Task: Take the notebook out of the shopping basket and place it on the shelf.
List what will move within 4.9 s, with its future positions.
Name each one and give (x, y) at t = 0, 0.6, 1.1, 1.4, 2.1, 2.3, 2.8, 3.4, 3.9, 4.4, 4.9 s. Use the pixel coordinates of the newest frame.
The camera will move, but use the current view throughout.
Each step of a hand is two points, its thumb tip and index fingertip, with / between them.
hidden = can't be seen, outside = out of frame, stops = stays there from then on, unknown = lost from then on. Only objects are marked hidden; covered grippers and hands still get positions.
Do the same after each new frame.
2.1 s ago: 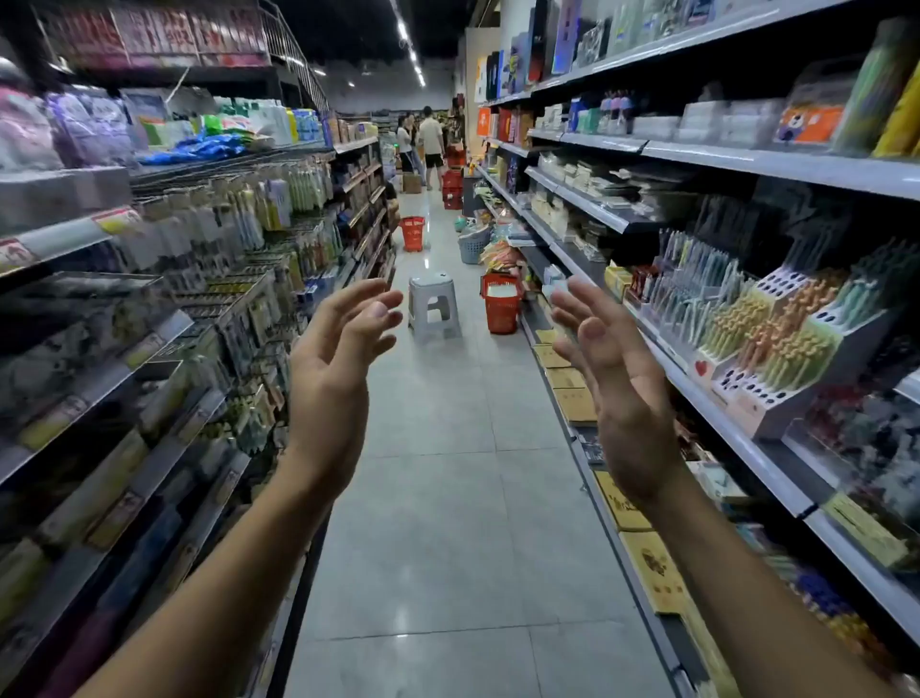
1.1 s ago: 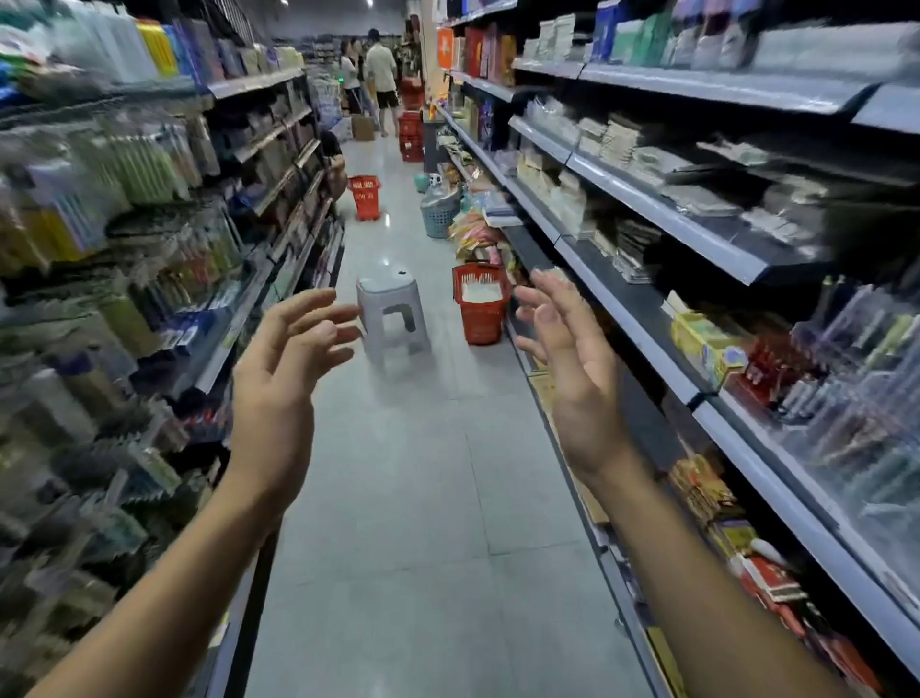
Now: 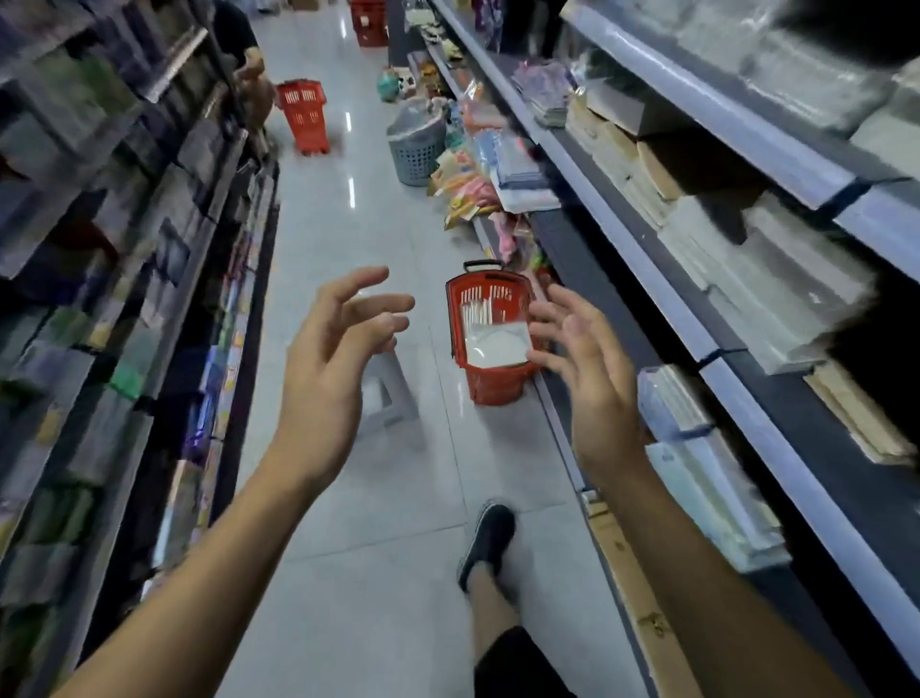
white spiral notebook with elastic cord: (499, 345) (499, 345) (499, 345) (499, 345) (499, 345) (499, 345) (498, 341) (499, 340) (509, 272) (539, 284) (628, 318)
left hand: (387, 315)/(390, 272) (448, 154)/(460, 137) (470, 107)/(484, 94) (495, 128)/(508, 126) (478, 247)/(489, 246) (465, 262)/(478, 262) (489, 309)/(494, 309) (488, 310)/(497, 311) (479, 249)/(496, 250) (509, 259)/(527, 259) (602, 292)/(614, 294)
right hand: (571, 313)/(549, 284) (541, 195)/(534, 189) (542, 189)/(541, 191) (536, 203)/(540, 207) (490, 310)/(491, 311) (476, 323)/(480, 330) (493, 341)/(492, 349) (496, 338)/(496, 348) (495, 274)/(503, 268) (524, 287)/(534, 287) (620, 320)/(627, 330)

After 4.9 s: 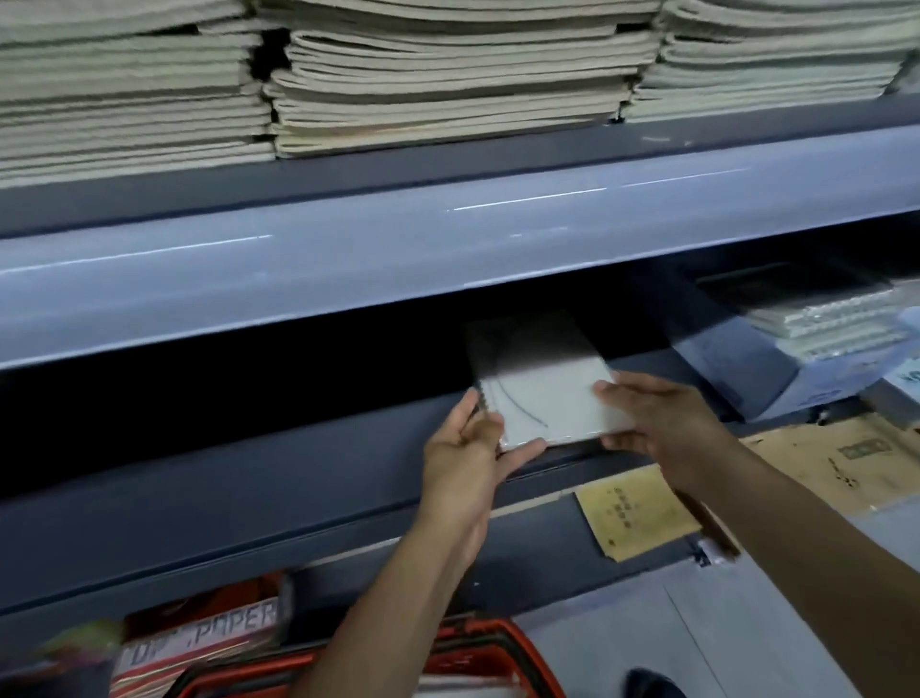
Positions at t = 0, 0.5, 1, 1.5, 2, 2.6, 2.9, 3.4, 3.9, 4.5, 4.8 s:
white spiral notebook with elastic cord: (543, 380) (540, 373) (537, 361) (547, 374) (547, 374) (547, 374) (547, 374) (547, 374) hidden hidden hidden
white spiral notebook with elastic cord: outside outside outside outside outside (465, 658) (474, 503) (528, 525) (535, 364) (524, 364) (531, 355)
left hand: (497, 413)/(486, 388) (523, 426)/(489, 385) (500, 420)/(467, 391) (382, 641)/(368, 607) outside outside outside outside/(472, 630) (523, 434)/(492, 405) (519, 426)/(487, 391) (526, 421)/(484, 381)
right hand: (594, 387)/(599, 383) (572, 425)/(594, 371) (594, 384)/(620, 355) (516, 630)/(516, 654) outside outside outside (667, 664)/(645, 673) (624, 384)/(614, 400) (584, 408)/(594, 396) (599, 396)/(605, 384)

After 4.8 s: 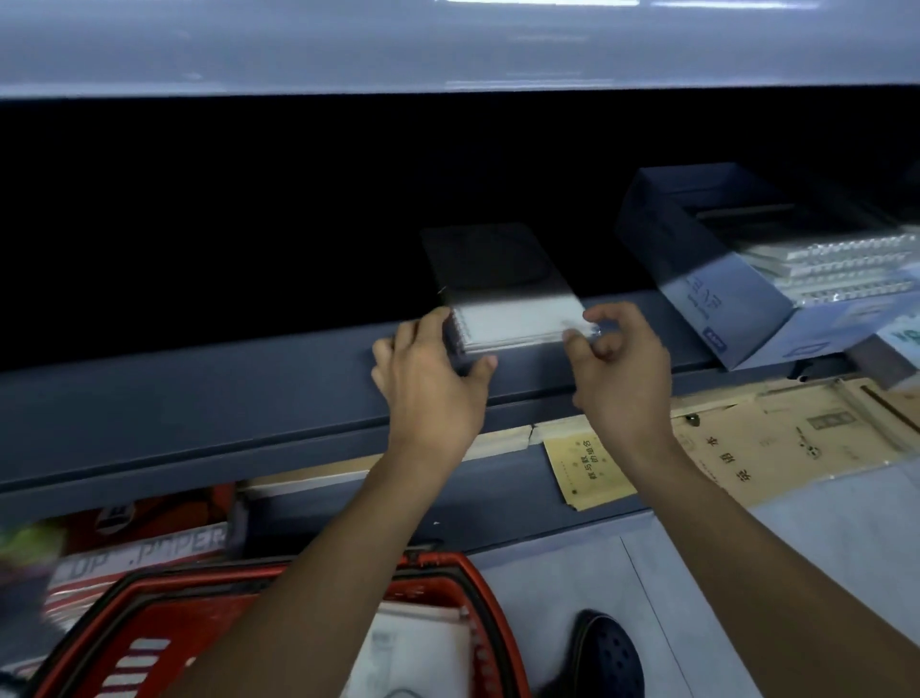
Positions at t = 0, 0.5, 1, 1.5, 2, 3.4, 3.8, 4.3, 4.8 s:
white spiral notebook with elastic cord: (506, 285) (513, 305) (513, 305) (513, 305) (513, 305) hidden hidden hidden hidden
white spiral notebook with elastic cord: (414, 655) (414, 655) (424, 660) (424, 635) (474, 482) (511, 300) (499, 277) (523, 290) (526, 287)
left hand: (491, 350)/(449, 305) (359, 564)/(326, 510) outside outside outside (492, 350)/(466, 319) (487, 316)/(458, 304) (512, 356)/(464, 313) (382, 621)/(345, 569)
right hand: (574, 329)/(583, 316) (479, 540)/(480, 515) outside outside outside/(540, 679) (562, 357)/(586, 335) (550, 314)/(587, 286) (590, 340)/(617, 316) (496, 591)/(518, 556)

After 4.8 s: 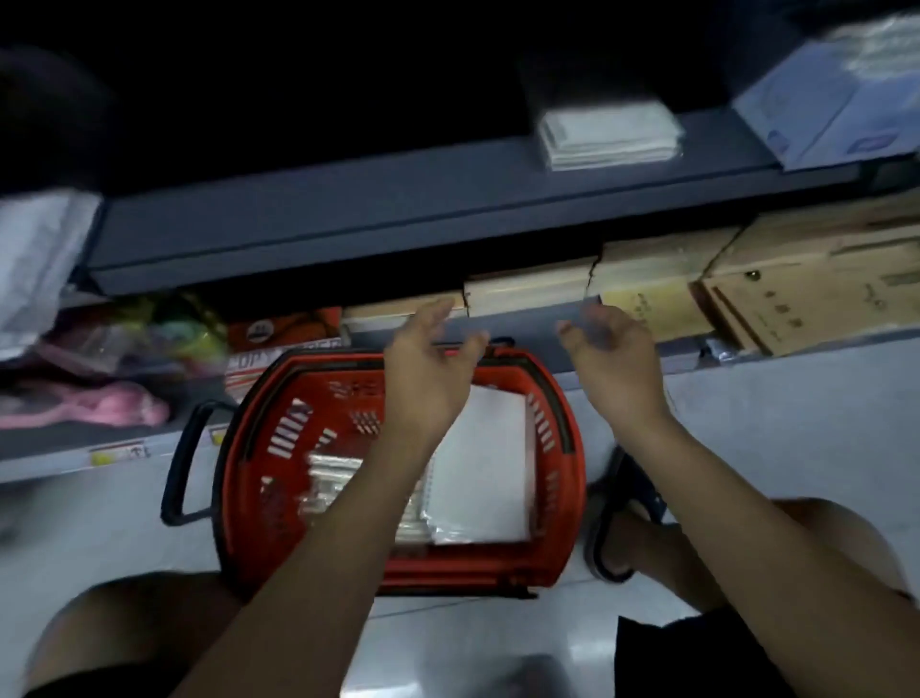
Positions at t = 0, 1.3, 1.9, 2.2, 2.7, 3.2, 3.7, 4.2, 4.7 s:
plain white spiral notebook: (480, 465) (531, 327) (587, 239) (590, 247) (595, 104) (589, 119) (591, 99) (609, 99) (609, 99)
left hand: (481, 330)/(452, 304) (460, 359)/(477, 311) (528, 269)/(523, 219) (546, 265)/(543, 220) (561, 104)/(556, 86) (569, 152)/(544, 130) (579, 147)/(547, 115) (528, 166)/(491, 136) (441, 454)/(442, 443)
right hand: (561, 318)/(578, 308) (587, 380)/(565, 367) (728, 260)/(713, 252) (713, 260)/(696, 237) (687, 75)/(682, 83) (647, 145)/(662, 136) (650, 140)/(679, 118) (625, 167)/(621, 165) (496, 453)/(509, 461)

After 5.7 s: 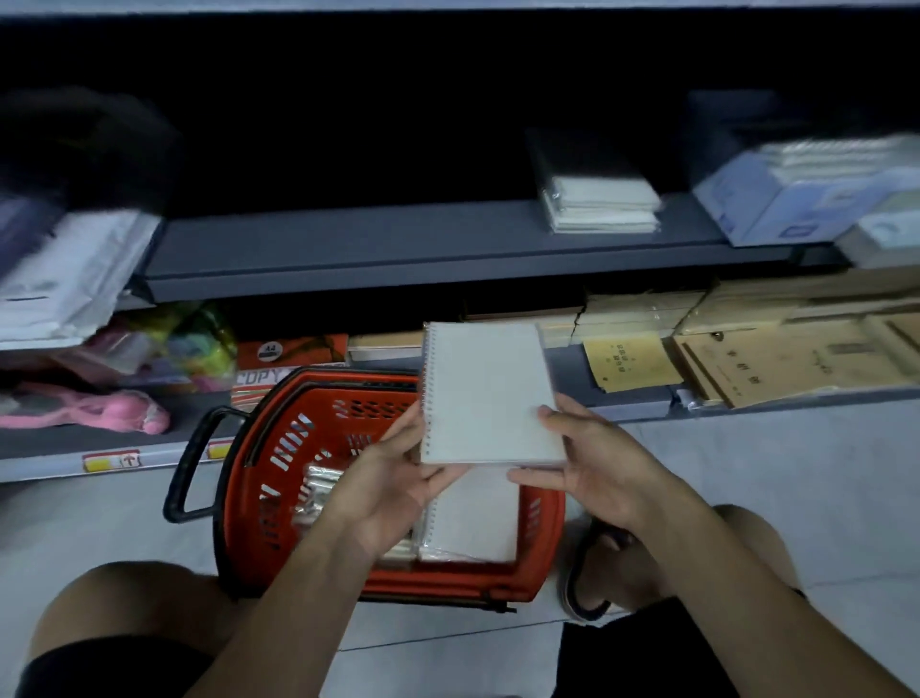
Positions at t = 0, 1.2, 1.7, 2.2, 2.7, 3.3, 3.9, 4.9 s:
plain white spiral notebook: (489, 394) (599, 235) (588, 181) (587, 161) (594, 159) (606, 164) stops
plain white spiral notebook: (471, 517) (471, 517) (471, 517) (471, 517) (471, 517) (471, 517) (473, 478) (468, 387)
left hand: (437, 423)/(448, 396) (552, 254)/(550, 229) (570, 195)/(556, 175) (567, 179)/(560, 171) (581, 207)/(561, 172) (499, 252)/(483, 223) (425, 528)/(437, 507) (404, 428)/(424, 409)
right hand: (537, 412)/(519, 395) (665, 244)/(652, 219) (640, 186)/(653, 189) (632, 187)/(647, 172) (629, 210)/(643, 185) (601, 241)/(602, 240) (484, 505)/(490, 511) (508, 414)/(499, 400)

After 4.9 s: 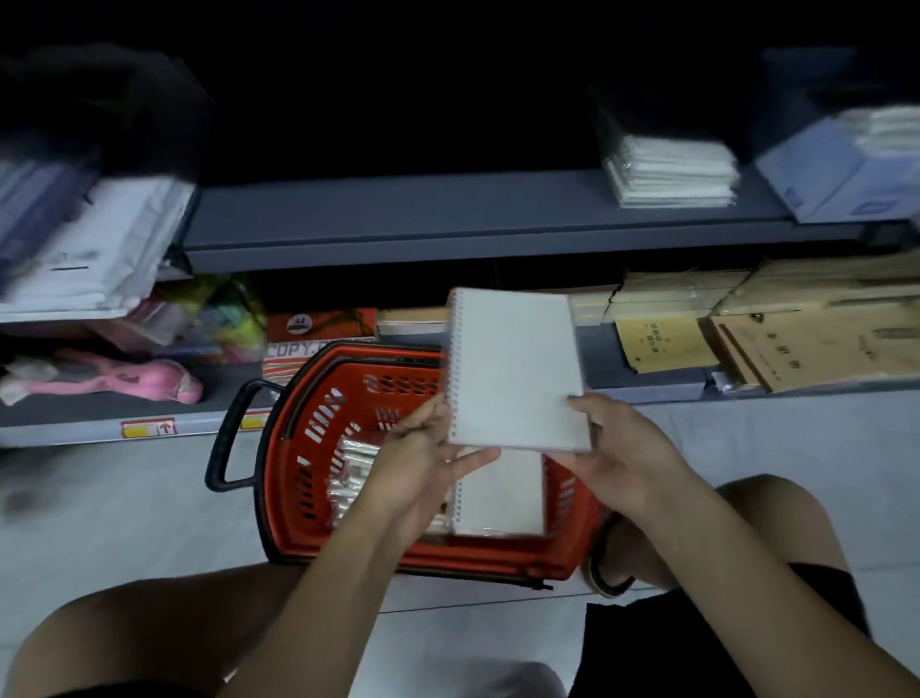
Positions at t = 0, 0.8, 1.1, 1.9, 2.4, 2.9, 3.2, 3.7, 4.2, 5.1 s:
plain white spiral notebook: (516, 370) (616, 316) (655, 191) (654, 134) (658, 119) (714, 117) (716, 126) stops
plain white spiral notebook: (499, 494) (499, 494) (499, 494) (499, 494) (499, 494) (499, 494) (499, 494) (499, 494) (509, 459) (592, 319)
left hand: (453, 410)/(473, 392) (595, 342)/(593, 308) (647, 208)/(627, 178) (630, 125)/(624, 126) (637, 125)/(641, 135) (679, 131)/(686, 133) (675, 144)/(638, 130) (490, 367)/(495, 369) (468, 467)/(476, 441) (580, 351)/(587, 292)
right hand: (559, 400)/(549, 385) (736, 341)/(709, 311) (772, 199)/(750, 184) (688, 172)/(698, 136) (684, 158)/(730, 132) (731, 168)/(768, 150) (756, 160)/(797, 136) (545, 363)/(542, 369) (515, 469)/(521, 482) (701, 346)/(666, 325)

